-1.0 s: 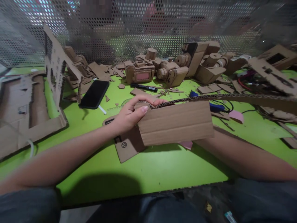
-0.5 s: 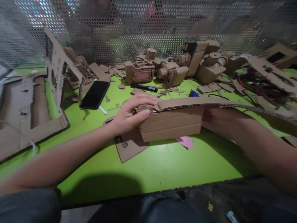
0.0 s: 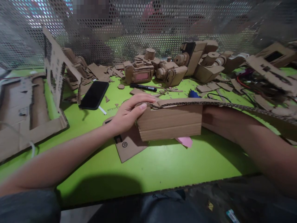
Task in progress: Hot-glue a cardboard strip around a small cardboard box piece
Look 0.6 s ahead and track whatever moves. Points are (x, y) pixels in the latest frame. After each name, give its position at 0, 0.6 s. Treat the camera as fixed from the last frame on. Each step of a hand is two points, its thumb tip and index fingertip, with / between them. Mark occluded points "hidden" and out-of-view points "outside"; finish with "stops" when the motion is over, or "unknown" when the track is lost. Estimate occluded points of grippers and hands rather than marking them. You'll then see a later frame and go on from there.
cardboard box piece with long strip attached: (170, 121) (162, 106)
left hand: (148, 105)/(156, 104) (137, 90)/(140, 92)

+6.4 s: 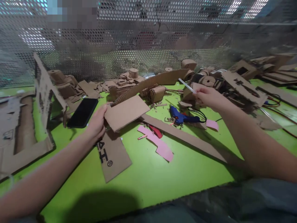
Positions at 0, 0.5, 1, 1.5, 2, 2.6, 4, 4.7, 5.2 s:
cardboard box piece with long strip attached: (126, 113) (123, 118) (119, 128) stops
blue hot glue gun: (182, 117) (180, 115) (167, 112) (145, 119) (145, 118) (146, 118) (152, 114) (151, 122) (152, 114)
long translucent glue stick: (187, 85) (184, 114) (185, 104) (167, 121) (220, 124) (229, 169) (218, 144) (225, 159) (199, 144)
right hand: (189, 92)/(191, 95) (188, 119)/(187, 117) (161, 129)/(172, 118) (150, 142)/(159, 139) (196, 120)/(184, 127) (178, 135)/(172, 135) (171, 129)/(176, 127) (173, 136)/(178, 135) (159, 138)/(159, 122)

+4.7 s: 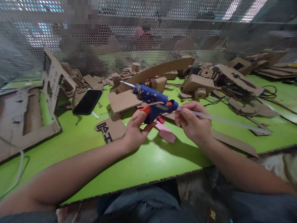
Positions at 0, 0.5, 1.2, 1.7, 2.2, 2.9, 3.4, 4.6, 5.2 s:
cardboard box piece with long strip attached: (124, 100) (124, 100) (132, 97) (132, 105) (135, 113) stops
blue hot glue gun: (154, 103) (155, 97) (186, 92) (182, 99) (174, 115) (169, 120) (169, 120) hidden hidden
long translucent glue stick: (224, 121) (200, 117) (235, 120) (226, 120) (212, 124) (203, 128) (203, 128) hidden hidden
left hand: (155, 119)/(152, 119) (161, 119)/(157, 114) (126, 98)/(111, 78) (126, 109)/(114, 92) (136, 118)/(129, 100) (138, 124)/(134, 105) (140, 124)/(135, 104) (138, 122)/(134, 105) (137, 123)/(133, 104)
right hand: (176, 108)/(180, 110) (162, 114)/(162, 105) (174, 100)/(179, 107) (168, 111)/(168, 107) (158, 124)/(158, 124) (154, 127)/(157, 125) (154, 127)/(156, 125) unknown

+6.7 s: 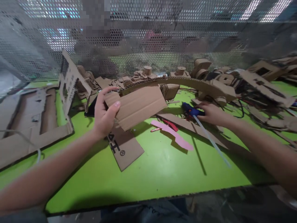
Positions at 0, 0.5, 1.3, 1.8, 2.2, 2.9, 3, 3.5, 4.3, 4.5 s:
cardboard box piece with long strip attached: (138, 106) (157, 122) (157, 133) stops
blue hot glue gun: (191, 111) (182, 110) stops
long translucent glue stick: (212, 141) (206, 149) stops
left hand: (121, 107)/(116, 90) (137, 122)/(140, 97) (141, 138)/(148, 115) (140, 140)/(146, 113) (140, 140)/(145, 113) (141, 142)/(145, 114) (141, 142)/(146, 114) (141, 143)/(145, 111) (143, 145)/(149, 113) (143, 145)/(149, 114)
right hand: (195, 115)/(193, 112) (210, 130)/(178, 91) (165, 124)/(149, 120) (162, 124)/(146, 120) (160, 129)/(144, 118) (158, 130)/(143, 119) (159, 130)/(144, 119) (159, 121)/(149, 106) (153, 127)/(149, 119) (153, 127)/(148, 119)

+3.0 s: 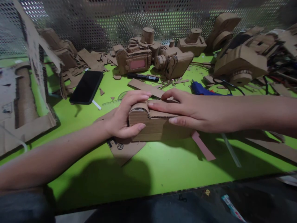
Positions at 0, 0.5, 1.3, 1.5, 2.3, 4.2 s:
left hand: (142, 134)/(148, 99) (142, 136)/(147, 94) (144, 138)/(152, 98) (145, 139)/(153, 99) (147, 133)/(154, 101) (147, 131)/(153, 107)
right hand: (166, 120)/(145, 105) (167, 109)/(151, 87) (159, 117)/(151, 105) (158, 117)/(150, 105) (155, 117)/(147, 105) unknown

